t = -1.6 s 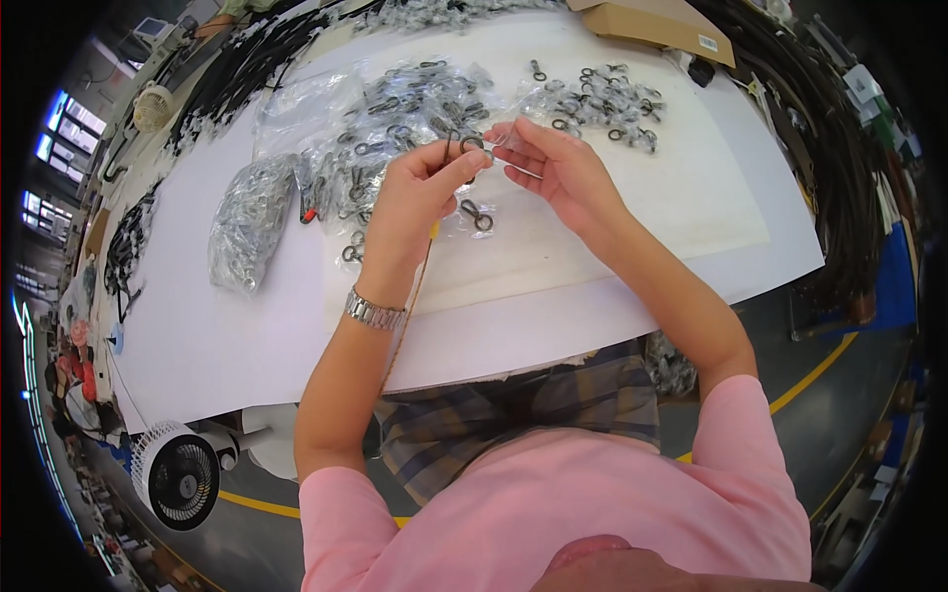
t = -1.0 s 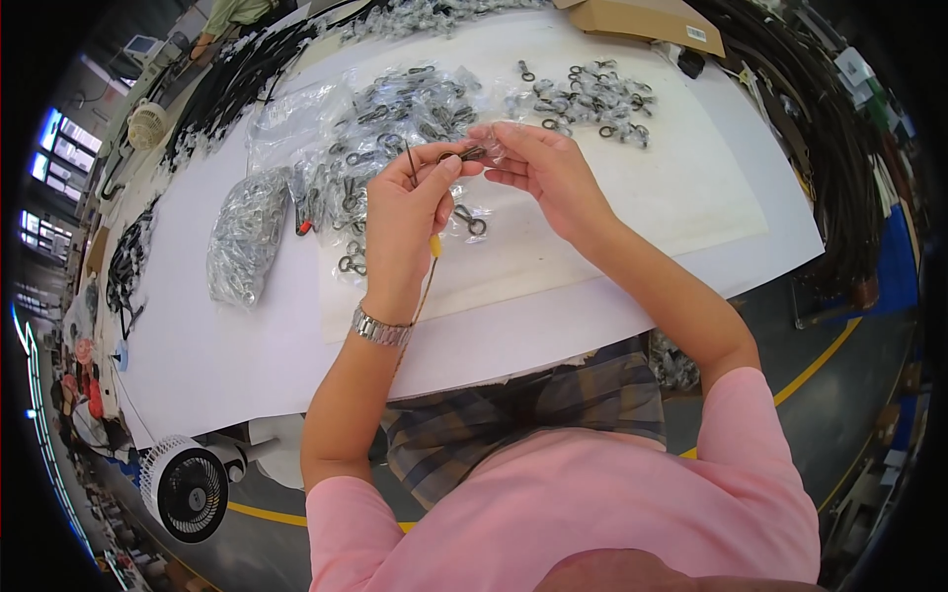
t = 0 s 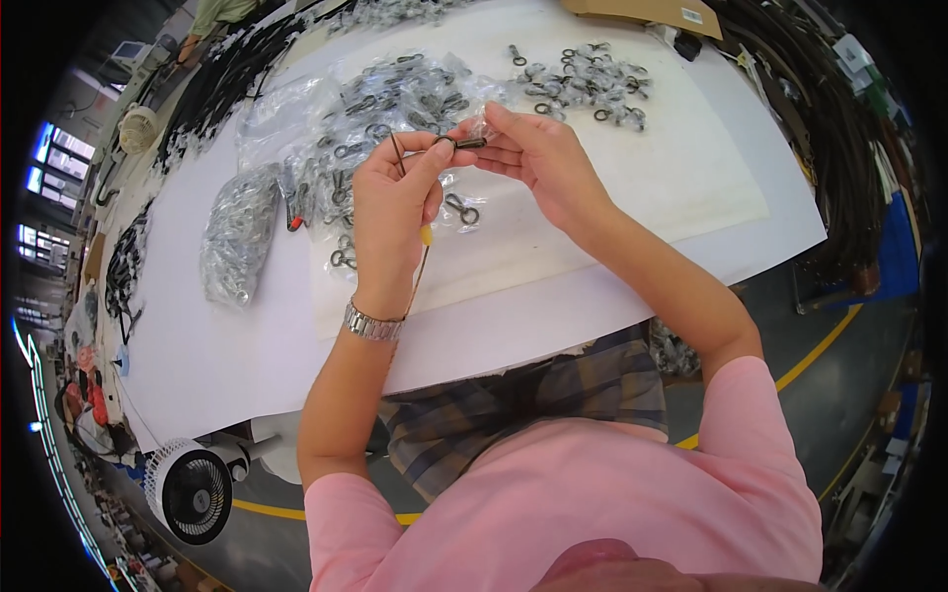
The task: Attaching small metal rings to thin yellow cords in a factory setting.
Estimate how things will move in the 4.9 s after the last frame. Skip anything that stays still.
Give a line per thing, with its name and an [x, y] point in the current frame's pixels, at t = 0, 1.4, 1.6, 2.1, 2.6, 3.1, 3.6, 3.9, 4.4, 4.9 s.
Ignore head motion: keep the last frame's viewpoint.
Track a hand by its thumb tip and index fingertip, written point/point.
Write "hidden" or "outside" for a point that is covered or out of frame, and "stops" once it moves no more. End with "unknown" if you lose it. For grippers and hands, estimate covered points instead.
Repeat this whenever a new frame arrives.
yellow-handled awl with cord: [425, 232] [428, 241] [402, 231] [413, 234] [410, 222] [404, 237] [404, 233] [388, 205] [393, 225] [393, 217]
metal ring clasp with plastic wrap: [465, 144] [470, 138] [468, 140] [461, 162] [449, 170] [461, 150] [483, 107] hidden hidden hidden
metal ring clasp with plastic wrap: [462, 210] [462, 210] [462, 210] [462, 210] [462, 210] [462, 210] [462, 210] [460, 209] [473, 182] [451, 166]
left hand: [446, 141]/[441, 141] [453, 144]/[456, 166] [435, 136]/[449, 149] [454, 151]/[454, 155] [409, 142]/[429, 149] [449, 158]/[474, 145] [441, 151]/[457, 141] [413, 138]/[429, 135] [452, 161]/[454, 152] [438, 138]/[422, 181]
right hand: [496, 103]/[471, 129] [479, 123]/[454, 140] [477, 128]/[463, 153] [463, 163]/[459, 181] [464, 164]/[458, 185] [475, 146]/[478, 167] [501, 116]/[495, 105] [475, 186]/[479, 167] [474, 168]/[479, 174] [468, 152]/[468, 159]

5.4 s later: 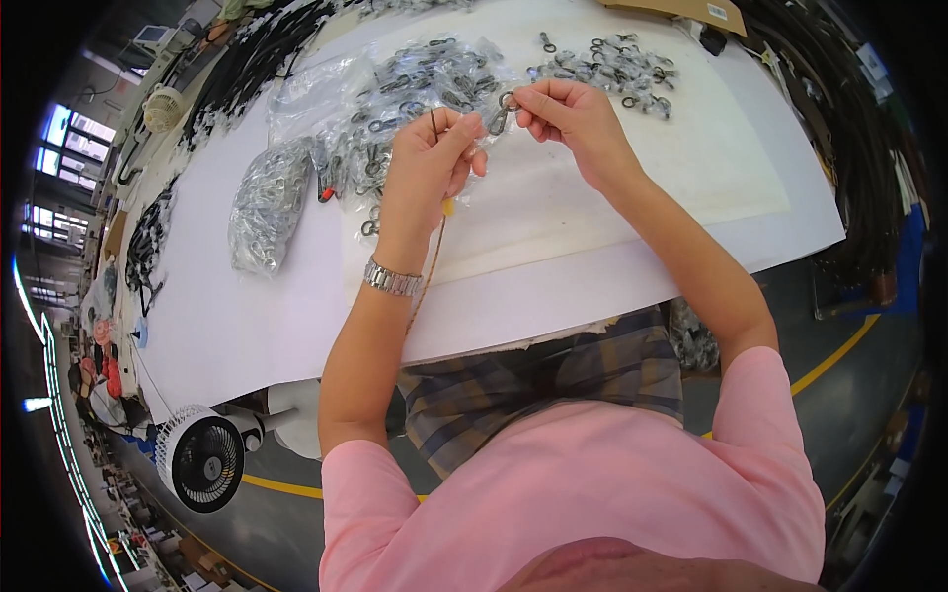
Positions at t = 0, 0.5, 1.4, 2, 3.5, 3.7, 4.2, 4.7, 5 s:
yellow-handled awl with cord: [447, 207] [470, 223] [452, 220] [438, 198] [441, 207] [439, 203] [439, 193] [432, 189] [415, 195]
metal ring clasp with plastic wrap: [502, 112] [512, 129] [505, 128] [458, 107] [494, 149] [484, 139] [494, 144] [482, 136] [477, 130]
left hand: [475, 114]/[475, 133] [506, 138]/[521, 146] [501, 137]/[511, 148] [454, 107]/[471, 114] [478, 123]/[490, 133] [473, 121]/[476, 125] [483, 125]/[485, 123] [475, 122]/[479, 118] [457, 125]/[470, 109]
right hand: [520, 94]/[517, 107] [528, 81]/[529, 98] [518, 92]/[487, 110] [526, 87]/[495, 101] [495, 132]/[473, 112] [488, 132]/[472, 127] [501, 127]/[494, 139] [497, 141]/[500, 146] [500, 139]/[498, 150]

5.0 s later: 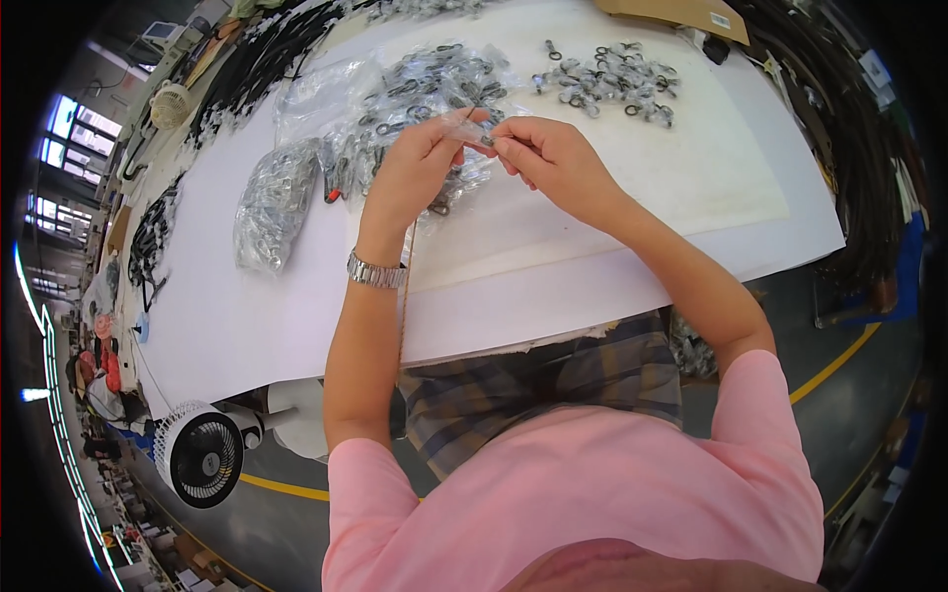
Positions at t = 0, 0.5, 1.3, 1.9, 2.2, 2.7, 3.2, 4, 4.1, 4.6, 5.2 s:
yellow-handled awl with cord: [421, 200] [447, 203] [417, 169] [414, 179] [431, 198] [442, 204] [460, 215] [465, 215] [466, 217] [456, 220] [455, 205]
metal ring clasp with plastic wrap: hidden hidden [504, 111] [477, 133] [493, 132] [496, 130] [507, 132] [500, 131] [501, 133] [503, 136] [488, 126]
left hand: [463, 131]/[476, 116] [485, 144]/[497, 119] [444, 116]/[450, 118] [451, 111]/[455, 137] [478, 121]/[482, 136] [475, 120]/[486, 133] [493, 129]/[506, 133] [497, 138]/[502, 143] [500, 140]/[505, 145] [505, 146]/[508, 151] [479, 118]/[486, 118]
right hand: [504, 146]/[502, 156] [502, 137]/[497, 158] [517, 112]/[524, 115] [490, 124]/[487, 129] [505, 120]/[504, 133] [511, 109]/[519, 136] [509, 103]/[526, 118] [511, 105]/[496, 120] [513, 103]/[498, 117] [516, 107]/[502, 121] [528, 92]/[509, 113]

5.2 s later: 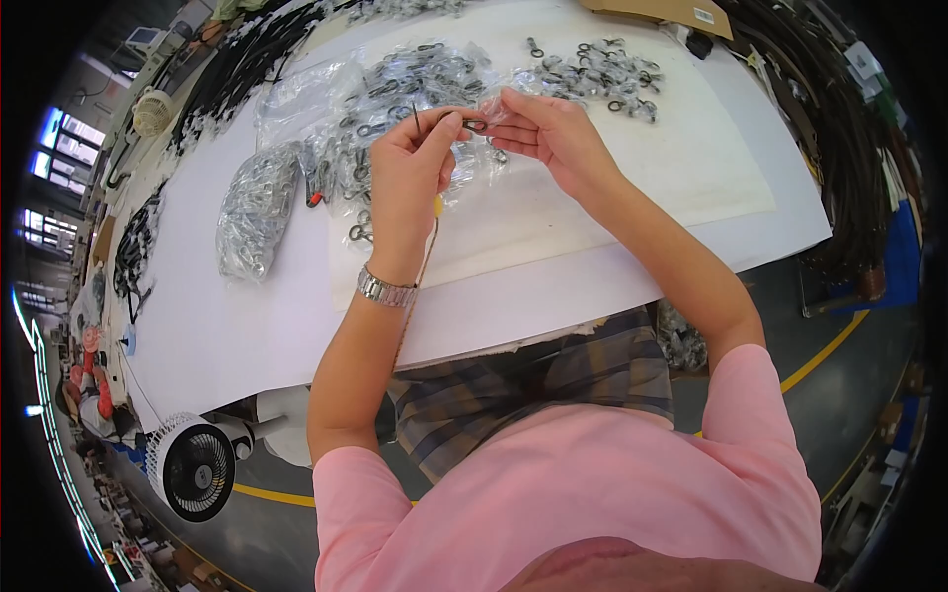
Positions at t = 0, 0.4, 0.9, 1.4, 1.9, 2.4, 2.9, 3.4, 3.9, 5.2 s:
yellow-handled awl with cord: [438, 204] [427, 203] [434, 211] [424, 207] [429, 205] [416, 203] [426, 194] [421, 188] [425, 205] [418, 188]
metal ring clasp with plastic wrap: [471, 124] [483, 119] [482, 116] [479, 155] [465, 141] [474, 133] [502, 85] [555, 45] stops
metal ring clasp with plastic wrap: [487, 148] [487, 148] [487, 148] [487, 148] [487, 148] [487, 148] [487, 148] [496, 155] [466, 136] [491, 145]
left hand: [462, 116]/[469, 116] [468, 125]/[468, 126] [467, 122]/[467, 138] [465, 129]/[468, 133] [453, 123]/[463, 126] [460, 138]/[482, 128] [461, 131]/[473, 115] [457, 130]/[467, 133] [454, 121]/[465, 131] [464, 127]/[470, 129]
right hand: [512, 89]/[492, 111] [504, 97]/[482, 113] [491, 106]/[470, 113] [479, 138]/[469, 156] [477, 149]/[482, 156] [486, 130]/[486, 155] [516, 90]/[511, 91] [505, 162]/[516, 153] [498, 122]/[496, 135] [489, 143]/[499, 167]

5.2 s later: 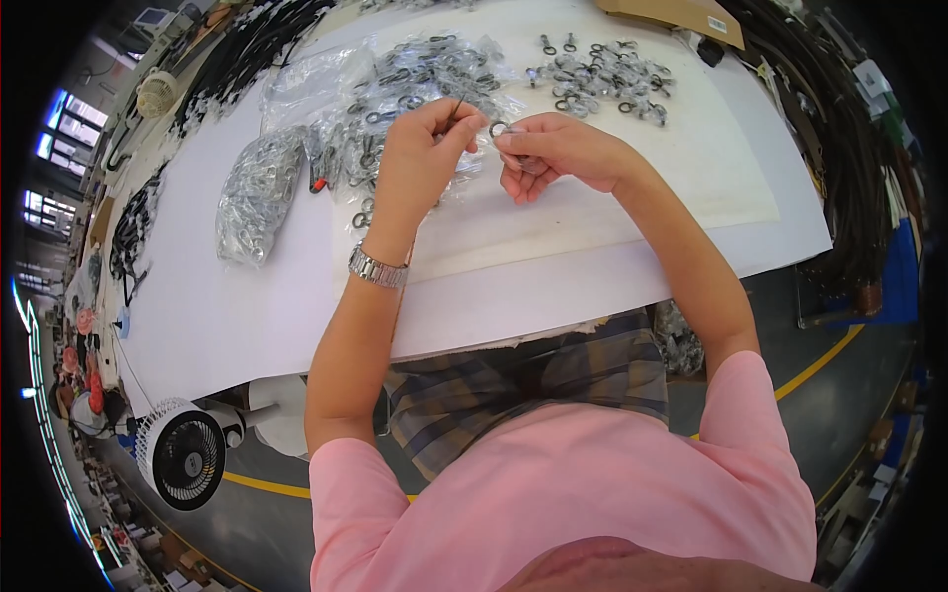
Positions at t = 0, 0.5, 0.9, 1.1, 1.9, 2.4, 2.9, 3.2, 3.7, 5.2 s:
yellow-handled awl with cord: [425, 178] [457, 205] [464, 215] [458, 212] [449, 202] [443, 202] [449, 202] [457, 207] [462, 210] [414, 190]
metal ring clasp with plastic wrap: [505, 136] [499, 108] [508, 125] [504, 135] [499, 124] [491, 118] [492, 117] [500, 119] [503, 114] [487, 127]
left hand: [475, 118]/[480, 121] [493, 117]/[502, 133] [505, 132]/[511, 148] [501, 134]/[508, 141] [487, 122]/[493, 118] [481, 120]/[484, 116] [486, 119]/[479, 105] [494, 121]/[490, 106] [498, 120]/[502, 111] [438, 115]/[453, 110]
right hand: [500, 136]/[508, 161] [504, 96]/[470, 108] [517, 98]/[479, 110] [513, 97]/[480, 111] [533, 83]/[505, 95] [533, 84]/[500, 91] [532, 87]/[496, 87] [533, 92]/[497, 92] [506, 116]/[482, 114] [495, 126]/[495, 152]

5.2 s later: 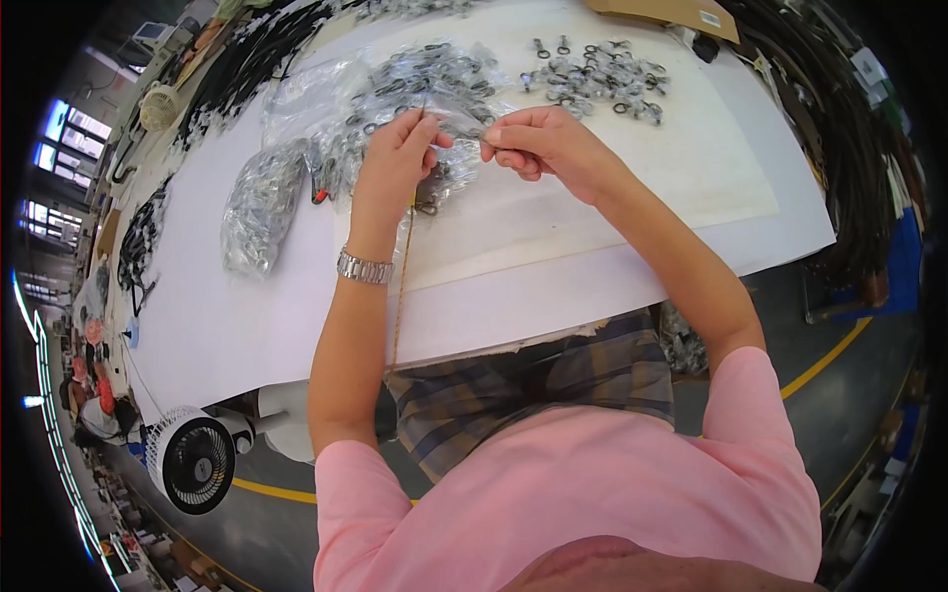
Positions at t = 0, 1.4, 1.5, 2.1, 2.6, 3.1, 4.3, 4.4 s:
yellow-handled awl with cord: [413, 198] [439, 164] [428, 167] [424, 165] [413, 184] [419, 196] [471, 221] [467, 220]
metal ring clasp with plastic wrap: hidden [492, 80] [485, 88] [486, 104] [474, 138] [483, 145] [499, 138] [496, 136]
left hand: [434, 124]/[449, 119] [458, 117]/[473, 122] [455, 117]/[470, 122] [470, 100]/[476, 107] [473, 125]/[460, 150] [471, 135]/[460, 145] [502, 144]/[511, 149] [499, 143]/[507, 148]
right hand: [488, 133]/[490, 158] [495, 86]/[484, 74] [498, 92]/[487, 82] [505, 99]/[500, 110] [484, 135]/[491, 154] [485, 145]/[488, 164] [526, 94]/[495, 107] [514, 117]/[489, 129]

